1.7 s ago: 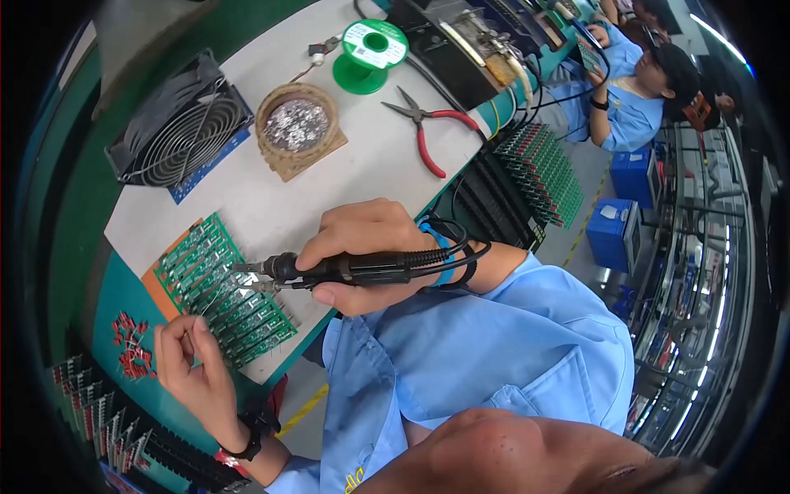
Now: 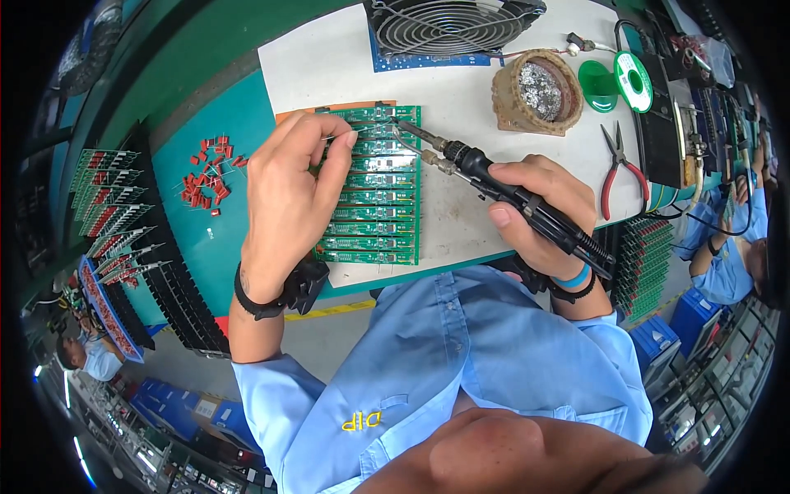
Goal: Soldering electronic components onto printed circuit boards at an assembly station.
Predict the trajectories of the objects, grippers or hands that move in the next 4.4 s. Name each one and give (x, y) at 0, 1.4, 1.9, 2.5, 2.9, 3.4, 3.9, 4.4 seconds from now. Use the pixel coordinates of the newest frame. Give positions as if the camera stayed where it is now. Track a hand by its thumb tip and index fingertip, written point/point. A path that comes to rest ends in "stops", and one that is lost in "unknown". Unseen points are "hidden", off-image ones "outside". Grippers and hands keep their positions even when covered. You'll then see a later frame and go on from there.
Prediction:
black soldering iron: (512, 198) (591, 183) (589, 185) (585, 184) (594, 180) (617, 164) (610, 144) (608, 171)
green circuit board panel: (368, 185) (364, 191) (364, 215) outside stops
orange plate with metal back: (339, 114) (339, 114) (339, 114) (339, 114) (339, 114) (339, 114) (342, 180) (344, 184)
thin piece of solder wire: (360, 128) (303, 178) (282, 184) (258, 192) hidden hidden hidden hidden
left hand: (344, 141)/(338, 135) (317, 180)/(299, 186) (301, 184)/(292, 191) (225, 64)/(228, 73) (221, 257)/(252, 247) (228, 311)/(260, 281) (343, 224)/(318, 216) (355, 227)/(325, 218)
right hand: (487, 209)/(498, 168) (582, 186)/(595, 158) (580, 191)/(592, 160) (581, 191)/(590, 160) (586, 183)/(594, 152) (610, 161)/(615, 131) (615, 157)/(608, 121) (607, 171)/(610, 139)

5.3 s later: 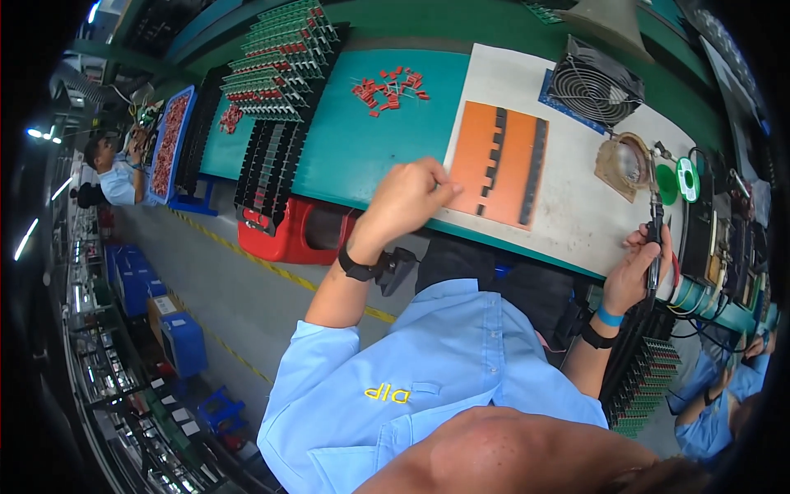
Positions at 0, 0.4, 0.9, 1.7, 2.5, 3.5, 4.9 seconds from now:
black soldering iron: (654, 241) (666, 225) (663, 192) (649, 194) stops
green circuit board panel: (265, 107) (265, 107) (265, 107) (271, 105) (337, 153) (454, 212) (483, 192)
orange plate with metal back: (497, 164) (497, 164) (497, 164) (497, 164) (524, 170) (550, 200) (521, 197)
left hand: (460, 189)/(441, 185) (320, 120)/(323, 125) (244, 96)/(239, 81) (237, 98)/(236, 95) (289, 123)/(297, 122) (399, 197)/(406, 196) (453, 201)/(455, 202)
right hand: (654, 245)/(661, 225) (673, 247)/(673, 228) (683, 246)/(675, 204) (621, 210)/(595, 183) (461, 185)/(473, 151) (496, 256)/(496, 218) (552, 235)/(572, 206)

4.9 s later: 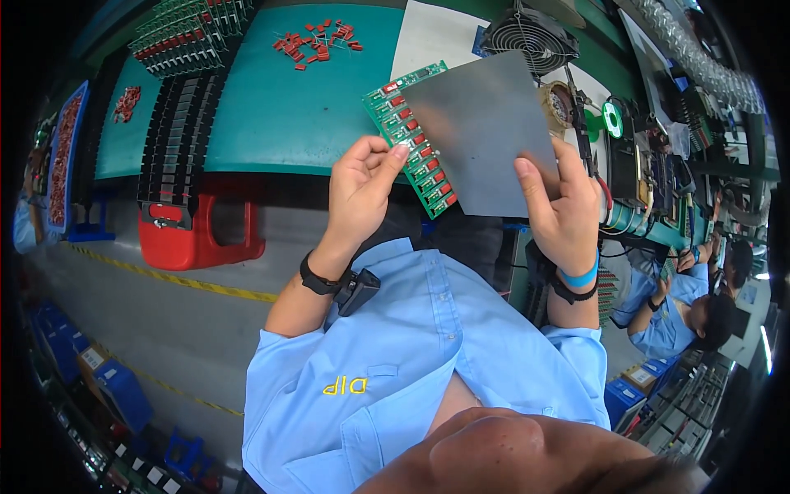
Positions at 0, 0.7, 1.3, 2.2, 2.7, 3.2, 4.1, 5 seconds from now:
green circuit board panel: (426, 138) (434, 137) (448, 152) (471, 136) (473, 135) (473, 135) (486, 141) (493, 151)
orange plate with metal back: (484, 133) (491, 143) (483, 140) (502, 129) (503, 129) (502, 129) (513, 137) (554, 185)
left hand: (401, 149)/(401, 150) (404, 152)/(405, 156) (423, 153)/(422, 157) (454, 134)/(449, 140) (456, 135)/(453, 139) (457, 136)/(453, 141) (458, 146)/(456, 148) (442, 124)/(450, 114)
right hand: (521, 165)/(535, 138) (533, 171)/(543, 146) (512, 154)/(517, 129) (529, 141)/(524, 117) (529, 143)/(526, 117) (531, 145)/(530, 118) (530, 148)/(551, 108) (505, 185)/(512, 174)

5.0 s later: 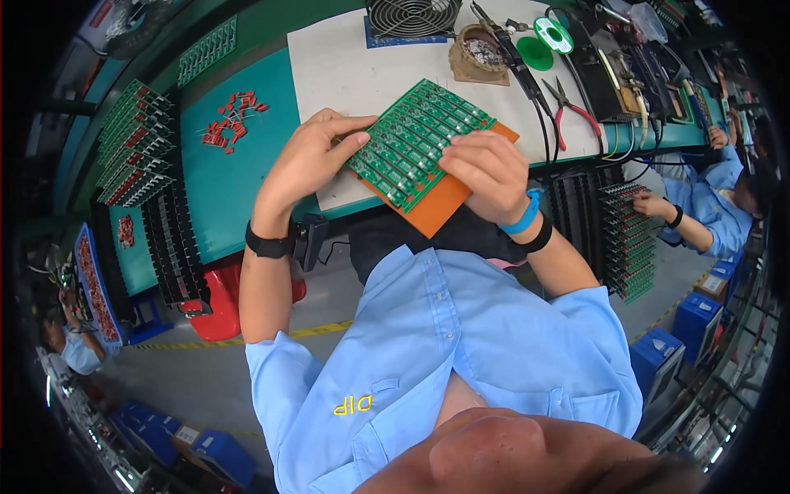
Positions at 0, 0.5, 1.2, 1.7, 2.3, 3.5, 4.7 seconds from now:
green circuit board panel: (207, 51) (207, 51) (207, 51) (207, 51) (219, 36) (398, 243) (584, 296)
green circuit board panel: (420, 144) (410, 157) (404, 120) (394, 122) stops
orange plate with metal back: (442, 183) (440, 189) (436, 154) (422, 153) (438, 153) stops
thin piece of solder wire: hidden hidden hidden hidden (234, 63) (342, 295) hidden
left hand: (367, 138)/(374, 122) (357, 150)/(366, 126) (238, 58)/(227, 63) (270, 34)/(240, 53) (268, 29)/(267, 33) (334, 232)/(332, 213) (271, 165)/(251, 162)
right hand: (457, 169)/(449, 160) (447, 222)/(443, 184) (463, 156)/(477, 124) (464, 145)/(473, 122) (479, 133)/(480, 118) (468, 244)/(457, 220) (583, 302)/(581, 306)

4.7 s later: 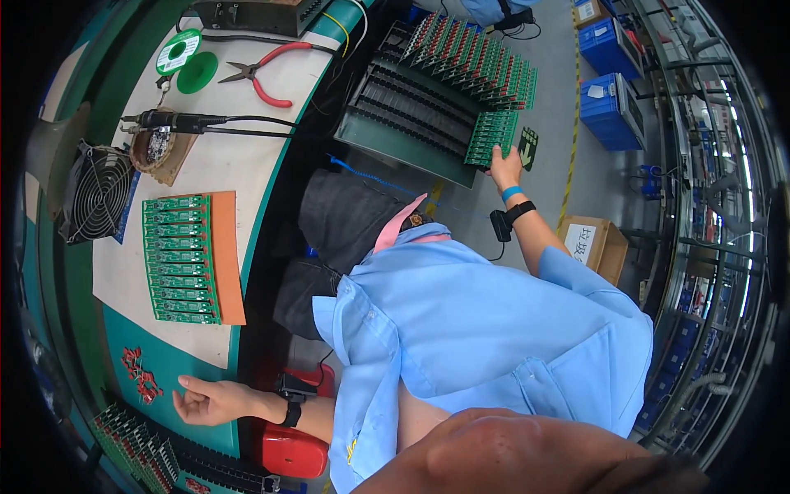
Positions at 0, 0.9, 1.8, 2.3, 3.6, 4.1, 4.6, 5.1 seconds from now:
black soldering iron: (181, 122) (181, 122) (226, 168) (241, 135) (237, 142) (230, 151) stops
green circuit board panel: (491, 138) (488, 121) stops
orange plate with metal back: (220, 258) (220, 258) (220, 258) (208, 237) (172, 244) stops
thin piece of solder wire: hidden hidden (230, 246) (229, 254) (176, 248) (178, 244) (180, 241) (206, 232)
left hand: (179, 377)/(173, 388) (195, 369)/(176, 379) (232, 264)/(225, 272) (243, 254)/(219, 261) (183, 258)/(177, 263) (185, 254)/(179, 258) (187, 249)/(181, 254) (211, 246)/(193, 240)
right hand: (495, 144)/(499, 147) (248, 199)/(224, 200) (251, 221)/(219, 153) (252, 189)/(229, 134) (243, 142)/(235, 124) (232, 153)/(230, 137) stops

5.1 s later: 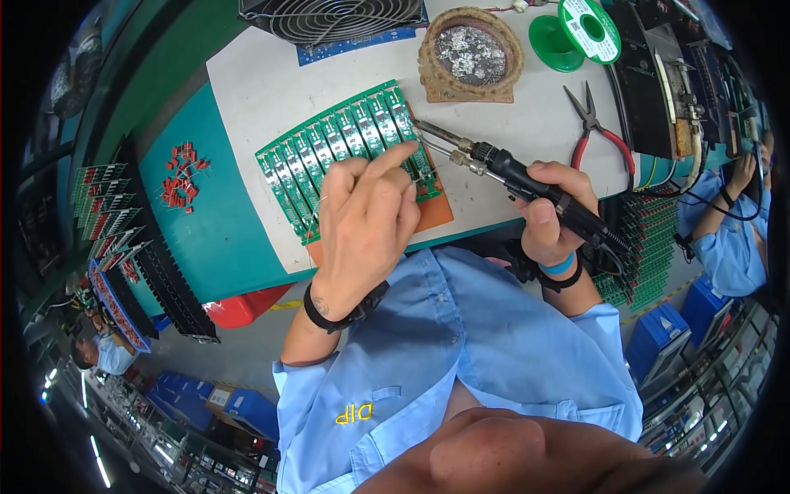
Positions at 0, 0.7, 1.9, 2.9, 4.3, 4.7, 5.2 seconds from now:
black soldering iron: (528, 183) (554, 170) (515, 193) (505, 186) (492, 190) stops
thin piece of solder wire: (416, 180) (418, 180) (391, 159) (383, 157) (372, 161) (374, 158) (375, 165)
left hand: (402, 189)/(401, 179) (404, 189)/(404, 181) (382, 174)/(378, 180) (381, 175)/(374, 174) (370, 171)/(361, 172) (371, 169)/(363, 167) (368, 178)/(361, 178)
right hand: (531, 204)/(537, 166) (556, 232)/(574, 160) (527, 228)/(534, 177) (514, 221)/(522, 173) (489, 229)/(505, 175) (495, 231)/(505, 172) (502, 230)/(516, 177)

